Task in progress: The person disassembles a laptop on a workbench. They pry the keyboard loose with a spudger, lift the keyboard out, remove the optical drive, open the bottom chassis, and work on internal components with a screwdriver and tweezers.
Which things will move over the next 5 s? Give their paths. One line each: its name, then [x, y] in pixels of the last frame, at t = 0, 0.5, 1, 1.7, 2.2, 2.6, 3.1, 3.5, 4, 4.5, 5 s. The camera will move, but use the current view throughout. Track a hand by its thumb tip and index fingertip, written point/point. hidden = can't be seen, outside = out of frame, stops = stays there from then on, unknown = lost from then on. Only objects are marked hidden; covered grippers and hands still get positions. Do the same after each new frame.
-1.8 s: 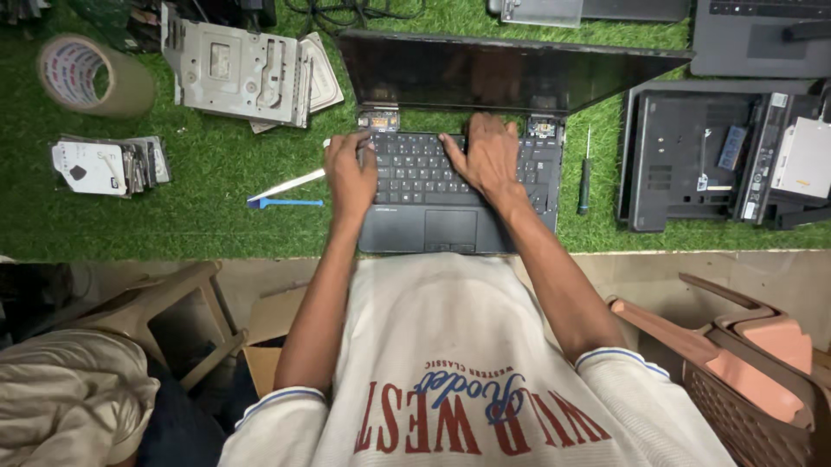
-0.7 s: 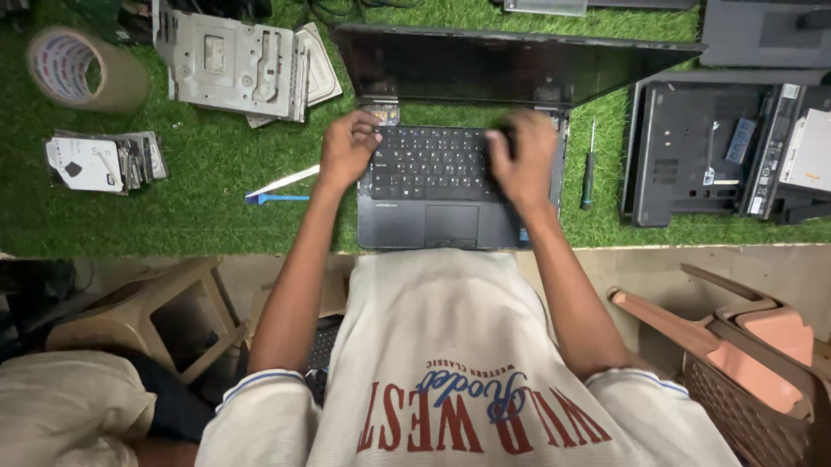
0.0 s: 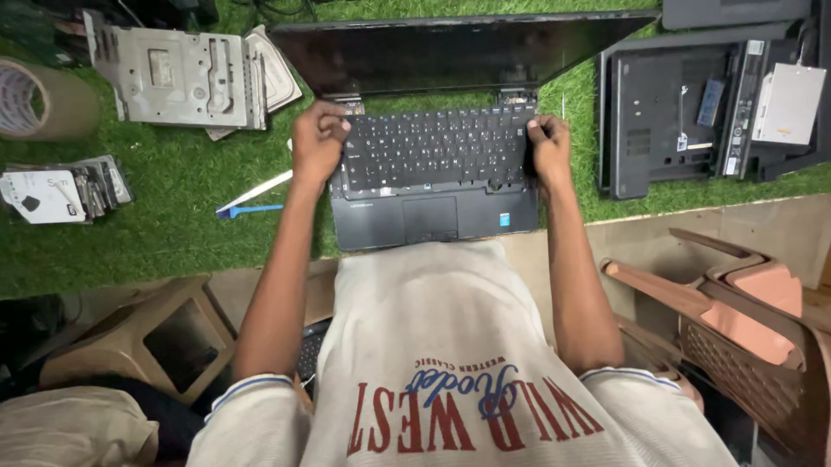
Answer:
black laptop keyboard: [438, 150] [426, 152] [430, 215] [430, 244] [431, 236] [433, 235] [433, 232] [425, 241] [424, 239] [417, 195] [410, 164]
left hand: [352, 123]/[350, 109] [325, 121]/[322, 107] [331, 196]/[331, 191] [345, 236]/[352, 236] [345, 225]/[352, 229] [344, 226]/[350, 227] [340, 221]/[346, 223] [334, 232]/[336, 232] [332, 229]/[334, 231] [314, 173]/[318, 178] [301, 160]/[306, 154]
right hand: [527, 116]/[528, 120] [528, 130]/[530, 130] [526, 190]/[529, 187] [521, 221]/[524, 213] [526, 214]/[529, 202] [530, 212]/[531, 199] [531, 208]/[532, 196] [528, 228]/[532, 211] [526, 228]/[529, 210] [527, 188]/[523, 163] [511, 174]/[512, 149]

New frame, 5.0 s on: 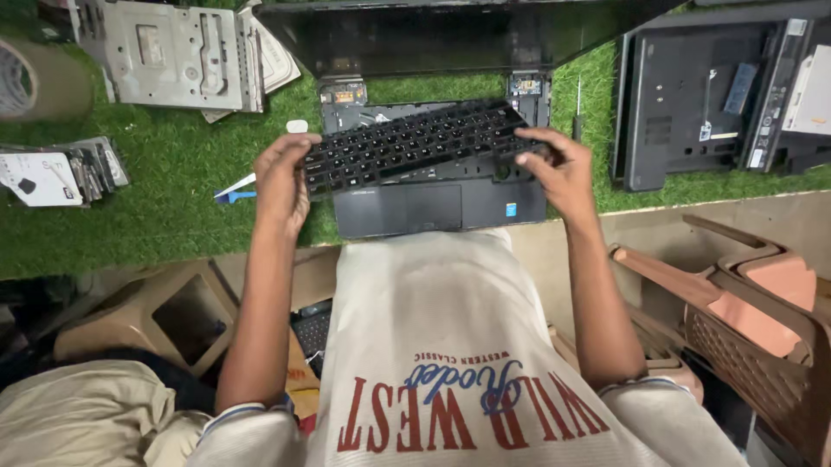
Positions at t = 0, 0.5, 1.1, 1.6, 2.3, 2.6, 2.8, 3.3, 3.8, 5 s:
black laptop keyboard: [415, 147] [418, 100] [412, 110] [414, 126] [414, 122] [413, 121] [413, 122] [415, 121] [413, 122] [418, 130]
left hand: [303, 140]/[309, 135] [286, 104]/[309, 106] [311, 130]/[321, 139] [325, 151]/[315, 150] [462, 148]/[444, 141] [456, 147]/[444, 144] [456, 147]/[443, 147] [455, 146]/[443, 144] [453, 149]/[443, 146] [370, 135]/[348, 109]
right hand: [520, 159]/[523, 133] [527, 91]/[532, 90] [508, 74]/[523, 80] [503, 126]/[504, 118] [484, 141]/[485, 133] [482, 139]/[485, 132] [487, 137]/[489, 129] [486, 167]/[467, 145] [479, 148]/[488, 142] [510, 125]/[520, 114]

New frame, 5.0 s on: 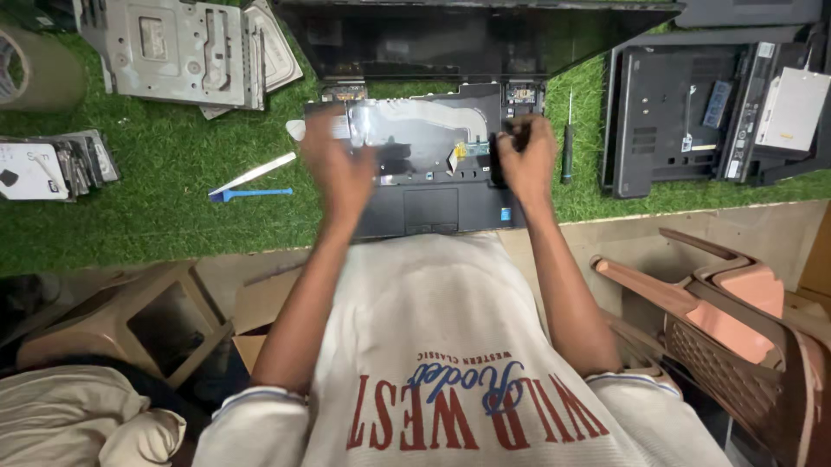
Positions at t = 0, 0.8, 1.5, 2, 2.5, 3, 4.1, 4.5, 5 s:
black laptop keyboard: [412, 137] [412, 107] [415, 105] [415, 105] [415, 106] [415, 108] [413, 100] [412, 102] [430, 143]
left hand: [365, 141]/[343, 114] [310, 123]/[287, 113] [318, 124]/[303, 120] [319, 126]/[304, 121] [319, 122]/[304, 118] [320, 125]/[305, 120] [320, 124]/[306, 122] [319, 124]/[304, 123] [322, 158]/[321, 150]
right hand: [501, 134]/[510, 124] [515, 105]/[521, 97] [453, 157]/[453, 152] [453, 159]/[455, 155] [453, 164]/[455, 151] [466, 151]/[468, 145] [464, 178]/[457, 161] [456, 186]/[449, 160] [552, 126]/[519, 137]

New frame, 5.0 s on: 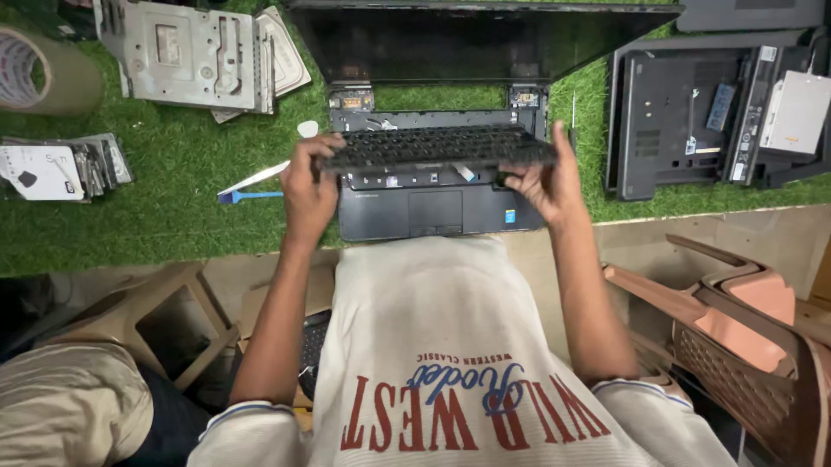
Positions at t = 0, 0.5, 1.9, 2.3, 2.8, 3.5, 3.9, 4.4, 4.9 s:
black laptop keyboard: [435, 148] [470, 141] [468, 165] [451, 143] [466, 149] [466, 159] [476, 176] [488, 188] [494, 196]
left hand: [329, 162]/[328, 154] [365, 212]/[365, 198] [362, 154]/[358, 145] [372, 137]/[369, 131] [388, 152]/[385, 147] [403, 151]/[380, 138] [454, 189]/[437, 182] [478, 204]/[465, 196] [486, 211]/[476, 202]
right hand: [556, 130]/[524, 142] [572, 161]/[560, 138] [560, 183]/[558, 158] [515, 144]/[520, 137] [399, 155]/[397, 146] [432, 129]/[435, 123] [478, 159]/[486, 145] [508, 175]/[516, 159] [522, 175]/[527, 165]

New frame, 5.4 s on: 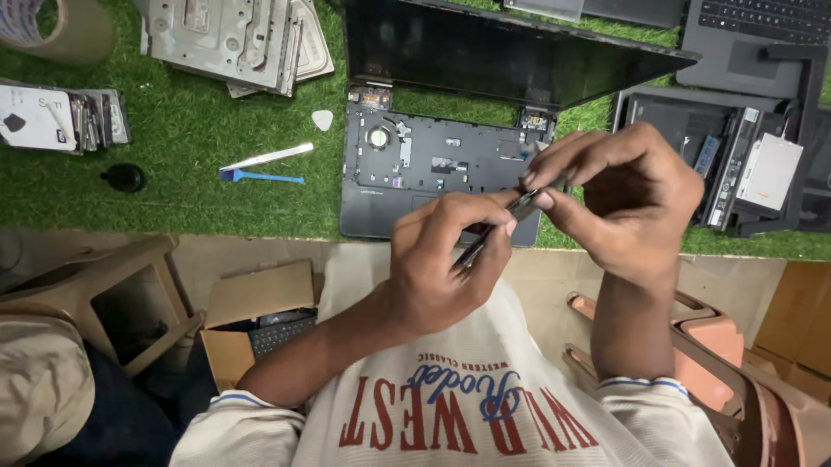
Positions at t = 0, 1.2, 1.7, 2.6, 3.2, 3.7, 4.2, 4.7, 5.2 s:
black laptop keyboard: [517, 210] [483, 195] [459, 194] [261, 162] [263, 166] [288, 167] [329, 165] [337, 166] [341, 164]
left hand: [504, 224]/[499, 211] [385, 144]/[361, 119] [340, 145]/[333, 118] [296, 202]/[275, 168] [294, 201]/[280, 167] [317, 212]/[303, 177] [355, 219]/[340, 176] [368, 229]/[356, 182] [377, 228]/[361, 179]
right hand: [542, 186]/[586, 178] [542, 162]/[537, 140] [520, 182]/[524, 179] [448, 134]/[445, 137] [397, 222]/[383, 209] [447, 177]/[448, 170] [498, 166]/[499, 156] [487, 175]/[491, 169] [496, 178]/[496, 171]

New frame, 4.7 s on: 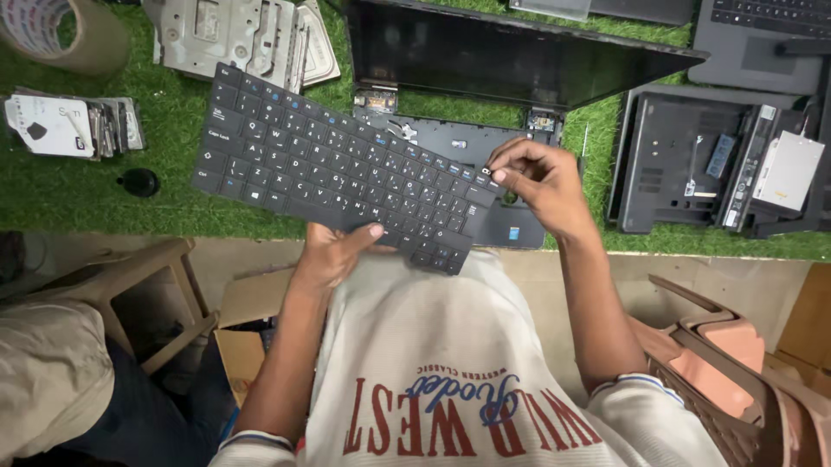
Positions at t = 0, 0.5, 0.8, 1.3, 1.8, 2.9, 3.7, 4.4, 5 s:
black laptop keyboard: [345, 169] [347, 168] [346, 167] [345, 161] [352, 164] [583, 250] [787, 212] [785, 181] [785, 181]
left hand: [376, 231]/[364, 184] [384, 230]/[368, 182] [384, 231]/[370, 183] [388, 230]/[376, 183] [383, 224]/[372, 179] [480, 301]/[519, 262] [392, 244]/[408, 209] [371, 221]/[379, 194] [328, 177]/[323, 159]
right hand: [494, 176]/[498, 170] [503, 179]/[503, 172] [509, 177]/[507, 169] [520, 173]/[513, 164] [504, 172]/[502, 162] [628, 343]/[632, 336] [755, 260]/[765, 251] [778, 253]/[754, 255] [542, 205]/[543, 202]

